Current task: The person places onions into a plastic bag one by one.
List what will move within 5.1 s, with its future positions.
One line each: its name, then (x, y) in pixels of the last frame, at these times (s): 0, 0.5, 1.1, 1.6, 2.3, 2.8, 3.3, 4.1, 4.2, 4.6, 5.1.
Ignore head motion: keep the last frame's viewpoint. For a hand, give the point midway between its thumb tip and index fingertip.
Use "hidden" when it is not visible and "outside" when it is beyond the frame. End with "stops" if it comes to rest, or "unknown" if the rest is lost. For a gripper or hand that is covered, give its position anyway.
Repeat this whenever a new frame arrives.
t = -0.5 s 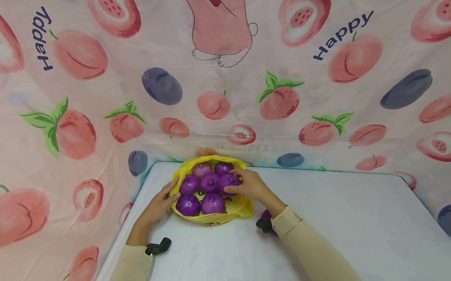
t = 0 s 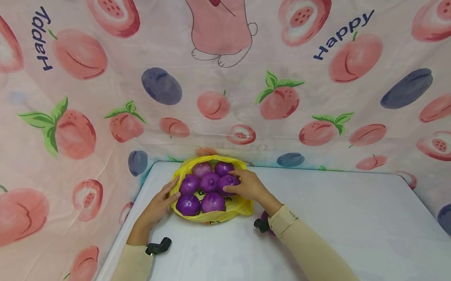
right hand: (227, 180) (229, 180) (228, 181) (229, 179) (243, 183) (263, 203) (271, 214) stops

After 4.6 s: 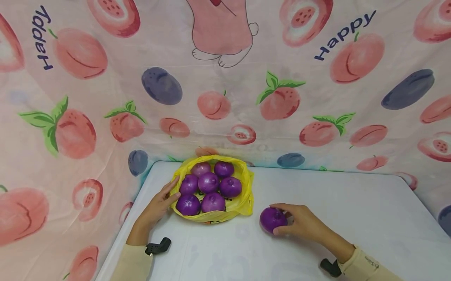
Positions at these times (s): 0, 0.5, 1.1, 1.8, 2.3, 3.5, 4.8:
purple onion: (273, 221) (272, 221) (259, 211) (245, 200) (238, 196) (231, 190) (231, 192)
right hand: (272, 218) (271, 217) (259, 207) (244, 197) (237, 193) (230, 186) (229, 189)

